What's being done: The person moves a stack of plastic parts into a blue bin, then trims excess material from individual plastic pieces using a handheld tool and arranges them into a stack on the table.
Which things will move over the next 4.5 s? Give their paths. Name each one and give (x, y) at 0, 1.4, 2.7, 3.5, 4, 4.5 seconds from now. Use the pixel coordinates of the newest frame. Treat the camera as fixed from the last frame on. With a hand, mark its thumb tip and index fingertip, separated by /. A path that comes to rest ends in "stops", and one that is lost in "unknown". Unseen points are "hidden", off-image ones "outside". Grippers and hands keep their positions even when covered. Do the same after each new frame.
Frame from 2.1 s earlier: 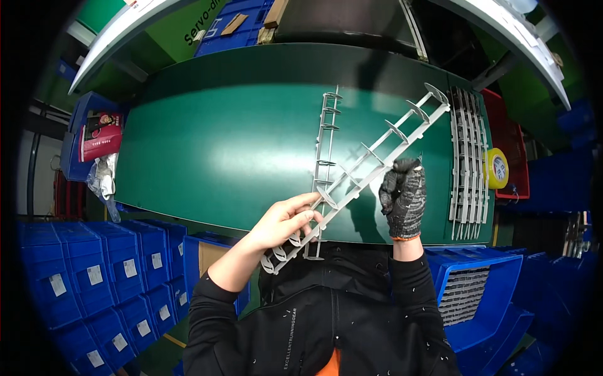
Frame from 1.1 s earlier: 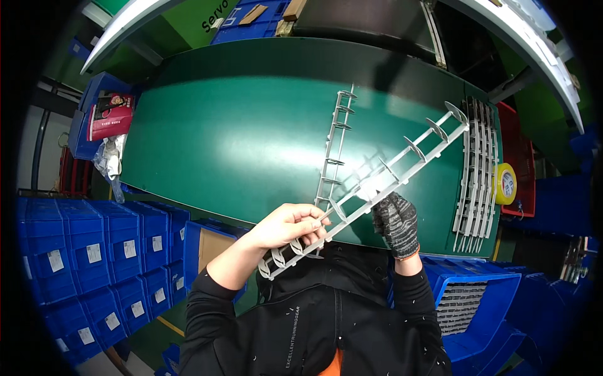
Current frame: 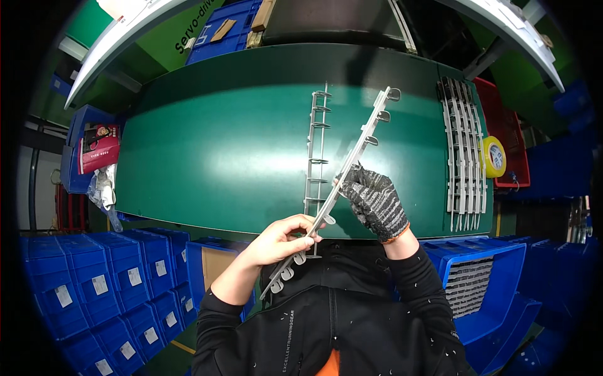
long gray plastic rail with fins: (337, 188) (328, 179) (336, 172) (343, 156) (330, 156) (320, 155)
small trimming knife: (343, 182) (349, 187) (391, 177) (325, 184) hidden hidden
left hand: (310, 242)/(316, 237) (311, 220)/(307, 209) (307, 218)/(306, 208) (291, 198)/(293, 177) (320, 182)/(327, 174) (316, 174)/(319, 166)
right hand: (345, 186)/(339, 182) (354, 190)/(350, 194) (392, 176)/(388, 176) (327, 189)/(327, 192) (319, 207)/(318, 200) (318, 206)/(317, 199)

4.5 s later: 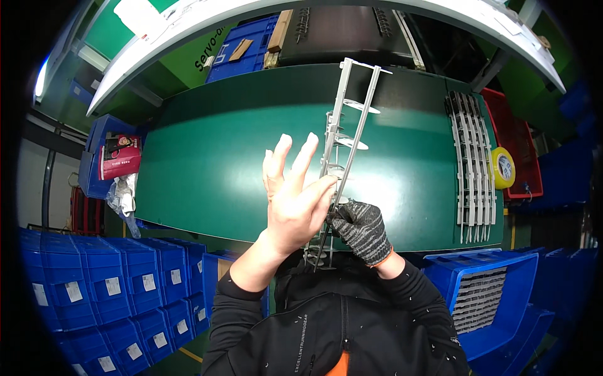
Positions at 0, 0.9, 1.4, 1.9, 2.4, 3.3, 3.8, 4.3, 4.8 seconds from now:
long gray plastic rail with fins: (334, 171) (333, 171) (330, 170) (329, 172) (358, 170) (336, 153) (358, 180) (309, 173) (303, 170)
small trimming knife: hidden hidden hidden hidden (370, 166) (329, 213) (362, 188) (333, 177) (320, 210)
left hand: (329, 188)/(331, 181) (321, 200)/(328, 196) (318, 200)/(326, 189) (302, 200)/(303, 195) (291, 223)/(304, 221) (308, 212)/(316, 223) (311, 220)/(318, 233) (288, 220)/(301, 212) (268, 208)/(295, 205)
right hand: (332, 219)/(331, 212) (328, 223)/(329, 215) (326, 220)/(325, 211) (328, 221)/(328, 215) (376, 163)/(367, 166) (332, 223)/(332, 213) (356, 196)/(348, 199) (337, 179)/(332, 178) (324, 217)/(321, 215)

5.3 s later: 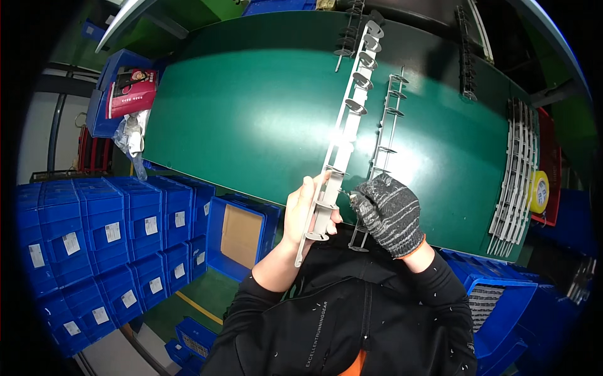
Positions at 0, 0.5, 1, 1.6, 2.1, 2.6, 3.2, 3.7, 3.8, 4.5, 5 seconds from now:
long gray plastic rail with fins: (345, 136) (343, 138) (340, 139) (344, 138) (350, 138) (354, 137) (356, 136) (355, 136) (354, 136) (302, 137) (308, 141)
long gray plastic rail with fins: (383, 150) (383, 150) (383, 150) (383, 150) (383, 150) (383, 150) (383, 150) (383, 150) (383, 150) (392, 150) (281, 156)
small trimming knife: (352, 196) (363, 186) (347, 200) (351, 194) (352, 198) (353, 195) (371, 195) (363, 194) (366, 195) (385, 157) (332, 236)
right hand: (358, 200)/(361, 193) (367, 191)/(370, 186) (351, 210)/(358, 197) (355, 204)/(364, 195) (357, 208)/(356, 203) (363, 203)/(361, 198) (372, 207)/(371, 201) (367, 205)/(375, 196) (368, 205)/(376, 196) (385, 163)/(393, 153) (347, 232)/(347, 216)

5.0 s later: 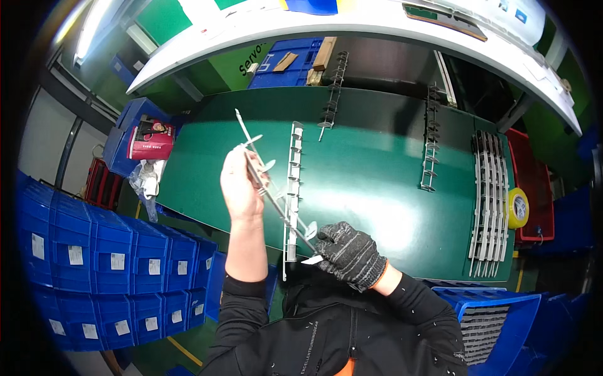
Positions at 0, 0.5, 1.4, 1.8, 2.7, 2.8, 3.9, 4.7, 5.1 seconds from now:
long gray plastic rail with fins: (273, 196) (302, 249) (305, 258) (309, 256) (313, 229) (287, 224) (333, 237) (327, 232) (324, 229)
small trimming knife: (313, 260) (341, 232) (358, 231) (337, 241) (343, 230) (349, 221) (384, 183) (363, 222) (346, 232)
left hand: (232, 150)/(246, 152) (319, 210)/(323, 214) (329, 220)/(333, 229) (327, 218)/(333, 226) (318, 229)/(317, 226) (278, 213)/(280, 212) (320, 218)/(336, 233) (332, 210)/(343, 214) (329, 202)/(344, 213)
right hand: (324, 257)/(324, 244) (342, 241)/(346, 237) (358, 238)/(358, 236) (336, 247)/(337, 241) (341, 232)/(341, 238) (348, 228)/(349, 231) (359, 196)/(357, 194) (364, 230)/(368, 230) (353, 237)/(357, 235)

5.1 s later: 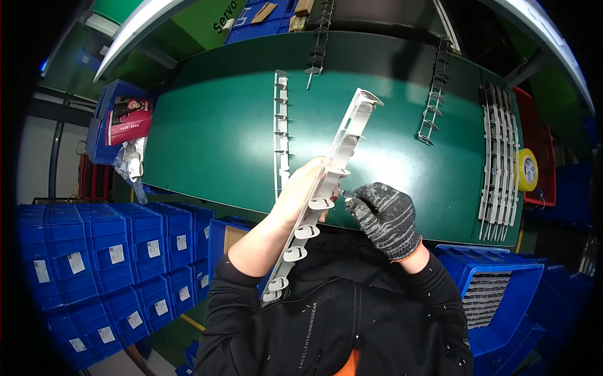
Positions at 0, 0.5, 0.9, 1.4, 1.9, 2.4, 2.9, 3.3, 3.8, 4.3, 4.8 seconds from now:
long gray plastic rail with fins: (320, 196) (324, 197) (322, 195) (332, 180) (329, 185) (405, 150) (377, 132) (382, 132) (376, 129) (371, 148) (365, 148)
small trimming knife: (347, 196) (351, 193) (357, 186) (362, 159) (400, 156) (463, 117) (367, 177) (372, 181) (360, 188) (371, 178) (364, 181)
left hand: (324, 162)/(342, 172) (331, 162)/(344, 172) (325, 158)/(340, 172) (337, 172)/(330, 186) (341, 174)/(334, 185) (317, 203)/(323, 198) (316, 186)/(320, 205) (326, 179)/(327, 203) (339, 186)/(343, 197) (358, 205)/(352, 199) (261, 182)/(254, 173)
right hand: (356, 202)/(360, 199) (357, 201)/(362, 199) (367, 195)/(368, 194) (374, 169)/(371, 168) (396, 169)/(384, 179) (471, 117)/(464, 110) (376, 182)/(371, 182) (377, 194)/(372, 191) (367, 199)/(368, 191) (361, 189)/(374, 171) (363, 191)/(375, 182)

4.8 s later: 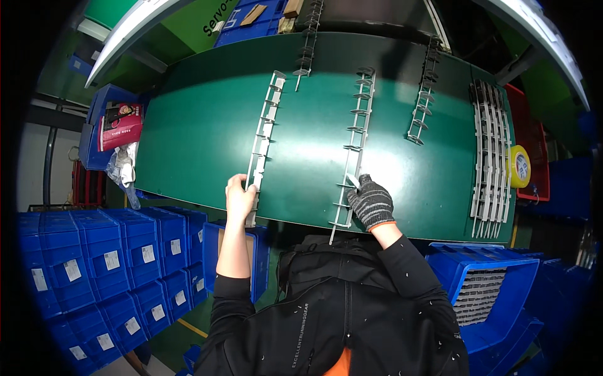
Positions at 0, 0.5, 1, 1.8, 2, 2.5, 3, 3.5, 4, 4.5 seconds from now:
long gray plastic rail with fins: (260, 149) (207, 169) (158, 214) (349, 165) (369, 185) (391, 192) (374, 177) (377, 139) (506, 129) (499, 145)
long gray plastic rail with fins: (355, 149) (368, 147) (282, 221) (377, 158) (376, 172) (381, 180) (392, 169) (370, 151) (435, 133) (468, 149)
small trimming knife: (354, 181) (383, 175) (309, 220) (390, 176) (396, 185) (397, 196) (417, 177) (374, 184) (437, 211) (437, 219)
left hand: (252, 184)/(245, 175) (224, 207)/(223, 201) (193, 240)/(185, 231) (341, 167)/(347, 161) (343, 170)/(354, 166) (348, 183)/(358, 173) (354, 177)/(360, 171) (353, 166)/(348, 164) (429, 136)/(414, 132) (471, 150)/(456, 143)
right hand: (353, 192)/(365, 182) (387, 184)/(389, 172) (323, 219)/(319, 212) (379, 188)/(383, 181) (382, 199)/(380, 189) (383, 211)/(381, 201) (401, 193)/(401, 181) (368, 197)/(379, 179) (429, 208)/(443, 195) (436, 223)/(444, 214)

